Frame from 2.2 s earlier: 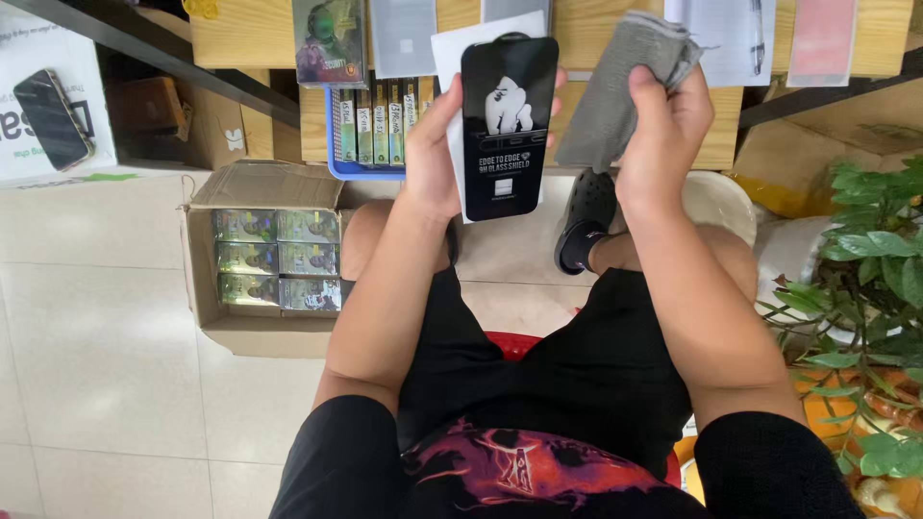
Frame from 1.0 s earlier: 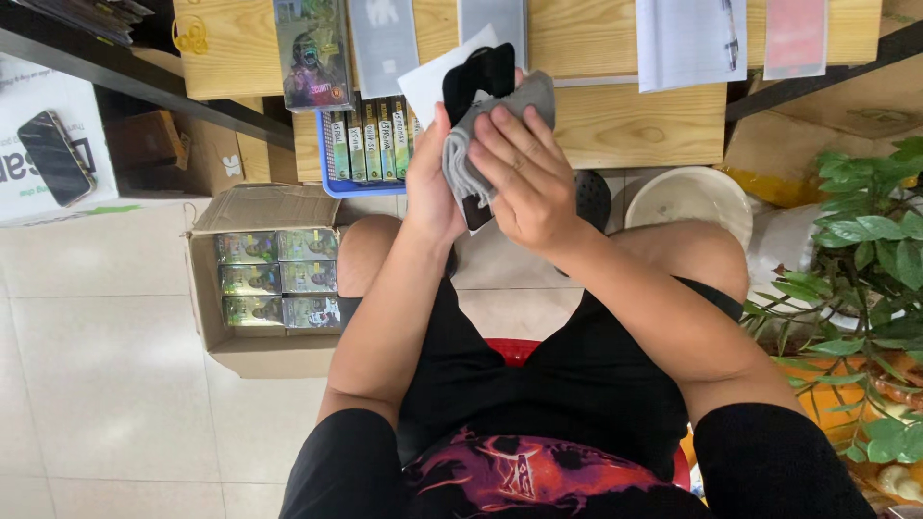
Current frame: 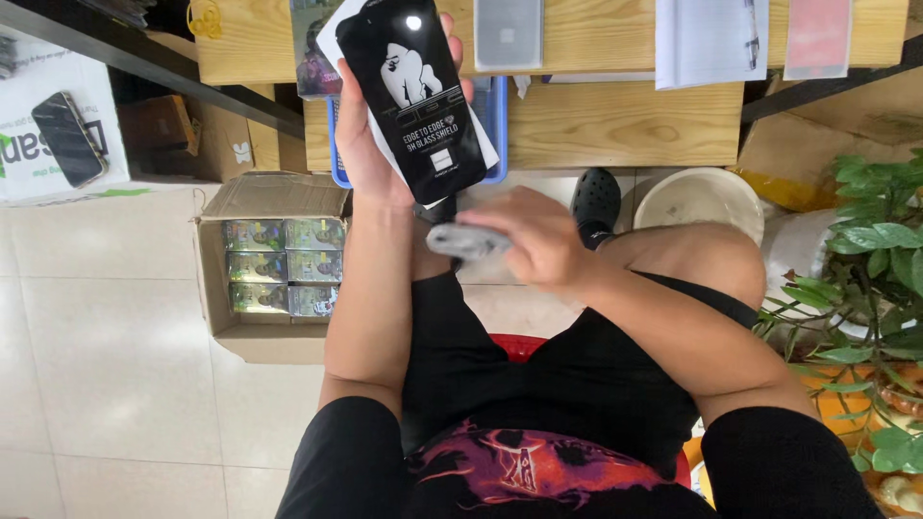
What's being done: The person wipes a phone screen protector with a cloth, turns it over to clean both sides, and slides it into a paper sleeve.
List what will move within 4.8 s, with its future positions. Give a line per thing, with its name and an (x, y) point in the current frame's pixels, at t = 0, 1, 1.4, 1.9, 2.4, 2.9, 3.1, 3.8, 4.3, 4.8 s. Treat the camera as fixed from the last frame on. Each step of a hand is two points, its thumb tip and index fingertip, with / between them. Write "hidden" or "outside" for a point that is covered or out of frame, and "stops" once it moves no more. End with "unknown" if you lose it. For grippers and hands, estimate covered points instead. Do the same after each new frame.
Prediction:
black glass screen protector: (412, 98) (527, 158) (526, 161) (508, 142) (416, 99) (435, 106) (456, 113) (479, 127) (489, 132) (500, 144)
white paper sleeve: (392, 115) (501, 123) (498, 118) (463, 93) (393, 112) (419, 112) (438, 104) (469, 112) (473, 115) (474, 128)
grey cleaning cloth: (473, 245) (549, 96) (548, 100) (517, 141) (458, 223) (556, 119) (564, 136) (596, 109) (597, 70) (634, 36)
left hand: (345, 63)/(423, 12) (513, 117)/(543, 96) (508, 120)/(543, 115) (459, 95)/(516, 71) (349, 61)/(418, 11) (369, 66)/(453, 21) (393, 73)/(474, 30) (420, 78)/(504, 47) (434, 82)/(517, 50) (449, 96)/(537, 72)
right hand: (500, 237)/(468, 215) (595, 115)/(573, 79) (566, 117)/(557, 88) (496, 176)/(474, 149) (471, 240)/(440, 231) (603, 77)/(589, 73) (613, 76)/(582, 100) (635, 44)/(613, 76) (634, 47)/(624, 45) (649, 7)/(654, 1)

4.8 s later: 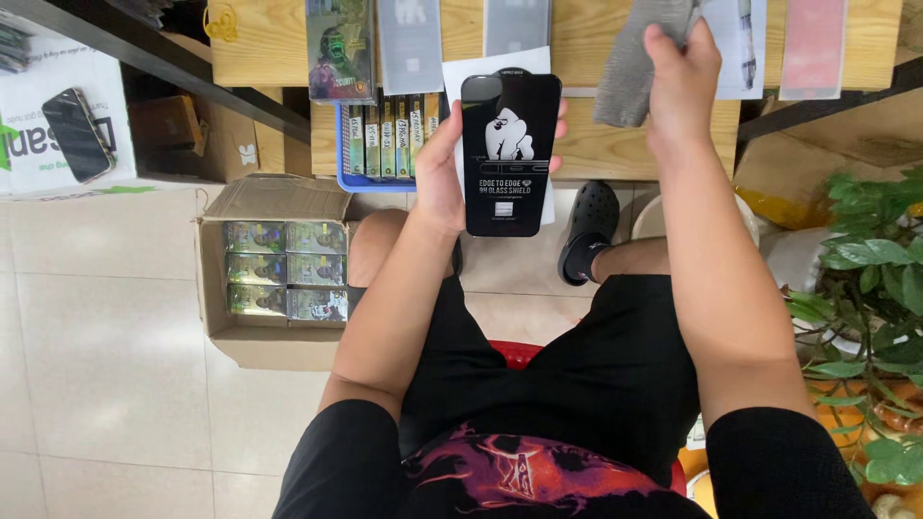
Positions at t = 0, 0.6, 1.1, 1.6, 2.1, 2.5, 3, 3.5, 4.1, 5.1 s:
black glass screen protector: (508, 153) (508, 143) (540, 118) (581, 143) (613, 135) (613, 134) (626, 122) (588, 147) (577, 162) (566, 166)
white paper sleeve: (483, 137) (483, 125) (516, 110) (513, 125) (494, 128) (506, 135) (528, 159) (549, 213) (588, 199) (561, 183)
grey cleaning cloth: (639, 55) (626, 29) stops
left hand: (461, 106)/(544, 86) (465, 93)/(532, 72) (541, 115)/(531, 81) (510, 110)/(534, 108) (475, 91)/(494, 90) (492, 97)/(502, 121) (513, 110)/(531, 118) (538, 125)/(559, 132) (524, 134)/(552, 121) (525, 145)/(599, 133)
right hand: (652, 29)/(657, 24) (580, 37)/outside (550, 113)/(554, 62) (631, 69)/(573, 53) (693, 76)/(604, 32) (686, 70)/(606, 32) (707, 56)/(643, 22) (651, 67)/(587, 46) (629, 75)/(563, 65) (630, 90)/(578, 63)

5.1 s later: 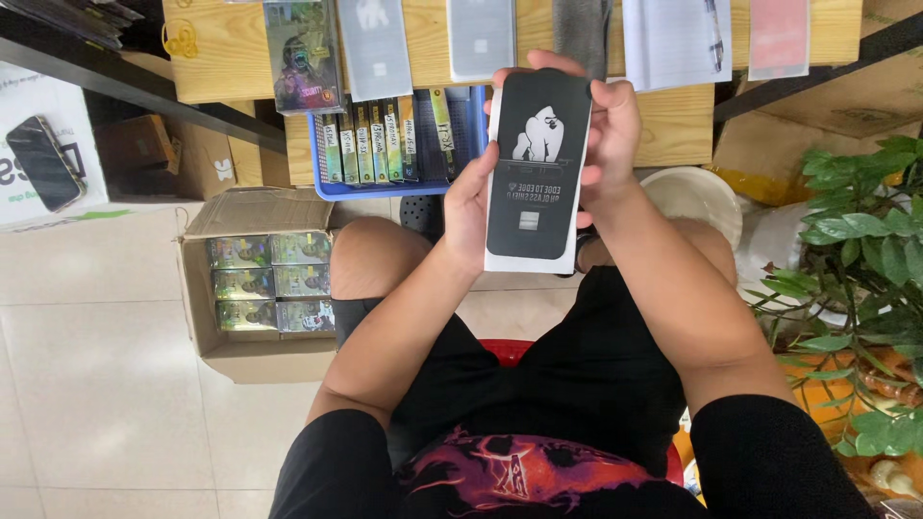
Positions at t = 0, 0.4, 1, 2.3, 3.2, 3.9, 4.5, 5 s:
black glass screen protector: (537, 163) (486, 136) (473, 140) (464, 129) (507, 153) (506, 151) (483, 134) (433, 111)
white paper sleeve: (534, 180) (483, 142) (470, 144) (466, 150) (489, 148) (482, 146) (447, 140) (410, 113)
grey cleaning cloth: (581, 30) (581, 30) (556, 60) (554, 109) (533, 92) (580, 96) (530, 123) (488, 175)
left hand: (493, 144)/(568, 127) (441, 128)/(507, 79) (426, 138)/(497, 85) (417, 121)/(489, 96) (503, 134)/(515, 96) (487, 137)/(514, 105) (441, 123)/(482, 109) (379, 92)/(455, 50)
right hand: (594, 81)/(540, 58) (617, 30)/(612, 18) (562, 64)/(569, 50) (550, 82)/(531, 78) (526, 115)/(541, 115) (540, 104)/(521, 85) (483, 157)/(463, 140) (452, 209)/(431, 200)

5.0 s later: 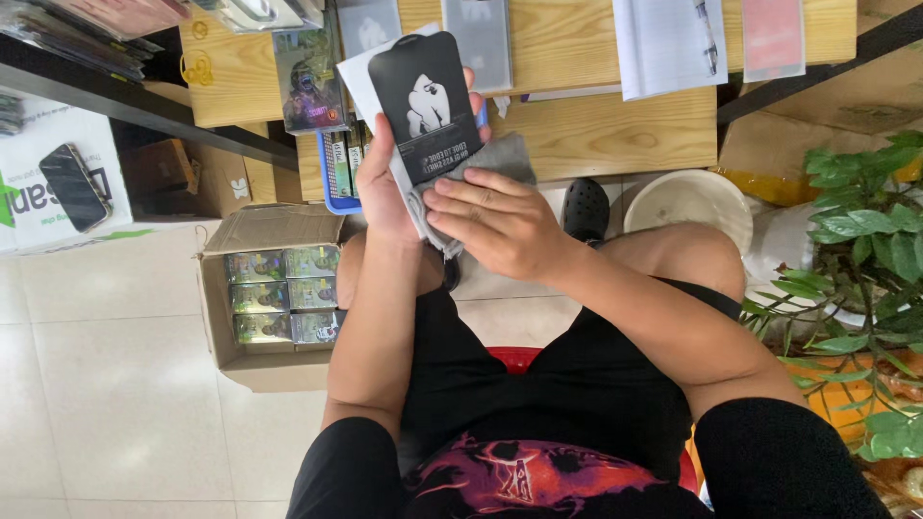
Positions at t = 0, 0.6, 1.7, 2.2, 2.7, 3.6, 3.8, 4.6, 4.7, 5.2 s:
black glass screen protector: (430, 130) (509, 154) (502, 165) (508, 172) (444, 128) (496, 156) (468, 144) (500, 154) (512, 156) (531, 163)
white paper sleeve: (408, 133) (484, 146) (481, 156) (488, 167) (411, 144) (467, 154) (443, 153) (476, 152) (491, 151) (517, 159)
grey cleaning cloth: (473, 190) (533, 121) (512, 136) (539, 119) (476, 161) (529, 110) (507, 133) (532, 114) (550, 102) (565, 98)
left hand: (378, 115)/(450, 72) (486, 148)/(501, 101) (489, 156)/(496, 100) (495, 167)/(513, 131) (413, 136)/(431, 75) (472, 154)/(481, 110) (444, 134)/(453, 84) (482, 152)/(487, 95) (497, 155)/(507, 100) (521, 165)/(533, 111)
right hand: (450, 222)/(430, 214) (533, 101)/(542, 95) (518, 131)/(525, 120) (552, 113)/(557, 101) (490, 169)/(488, 145) (539, 110)/(548, 95) (509, 129)/(518, 121) (538, 102)/(543, 94) (555, 90)/(556, 85) (572, 74)/(578, 86)

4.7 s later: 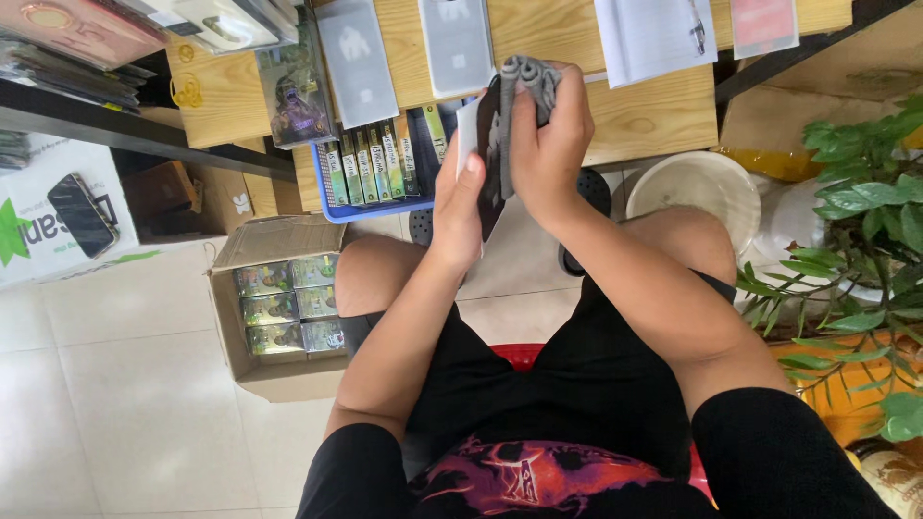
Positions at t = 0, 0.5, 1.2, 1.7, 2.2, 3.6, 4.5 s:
black glass screen protector: (492, 156) (511, 161) (473, 161) (392, 143) (459, 151) (388, 137) (451, 157)
white paper sleeve: (470, 153) (496, 159) (436, 168) (366, 158) (422, 158) (366, 154) (430, 164)
grey cleaning cloth: (526, 98) (539, 93) (456, 170) (428, 247) (536, 75) (560, 115) (543, 44)
left hand: (474, 157)/(483, 99) (500, 165)/(510, 108) (432, 152)/(461, 128) (336, 135)/(405, 79) (416, 132)/(470, 87) (323, 132)/(396, 64) (391, 141)/(471, 89)
right hand: (530, 85)/(532, 81) (546, 68)/(553, 80) (464, 171)/(465, 152) (451, 236)/(443, 223) (551, 74)/(560, 47) (609, 47)/(585, 49) (555, 37)/outside

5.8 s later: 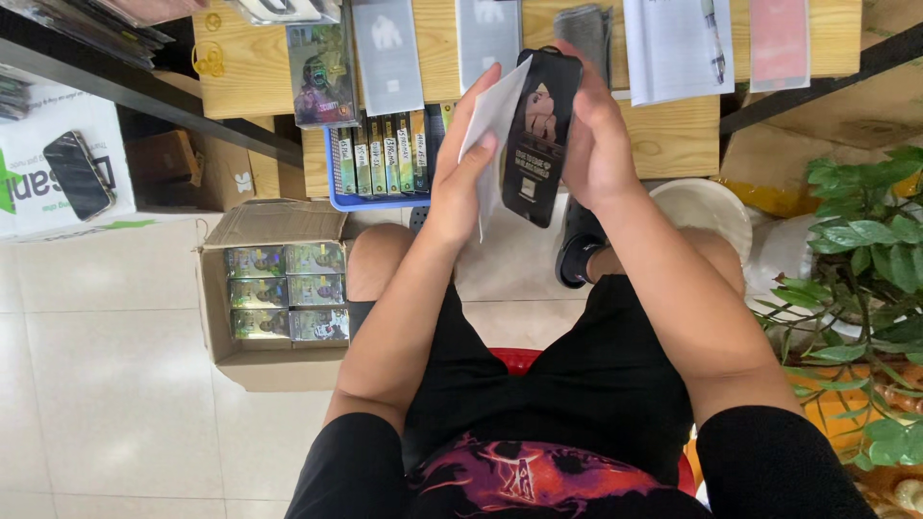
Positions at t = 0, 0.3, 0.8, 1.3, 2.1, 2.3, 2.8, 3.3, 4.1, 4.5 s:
black glass screen protector: (539, 137) (587, 123) (621, 108) (618, 106) (608, 106) (609, 107) (611, 107) (606, 116) (603, 108) (603, 105)
white paper sleeve: (489, 141) (459, 130) (486, 134) (495, 137) stops
left hand: (493, 134)/(496, 72) (451, 123)/(475, 79) (476, 124)/(496, 111) (485, 128)/(505, 125) (491, 128)/(511, 130) (491, 128)/(511, 130) (492, 128)/(513, 126) (492, 129)/(508, 138) (495, 128)/(495, 127) (497, 127)/(497, 112)
right hand: (578, 95)/(555, 48) (642, 78)/(577, 43) (687, 64)/(595, 46) (680, 61)/(592, 44) (666, 55)/(588, 43) (668, 55)/(595, 48) (673, 56)/(588, 46) (663, 68)/(573, 57) (659, 59)/(579, 48) (659, 53)/(580, 48)

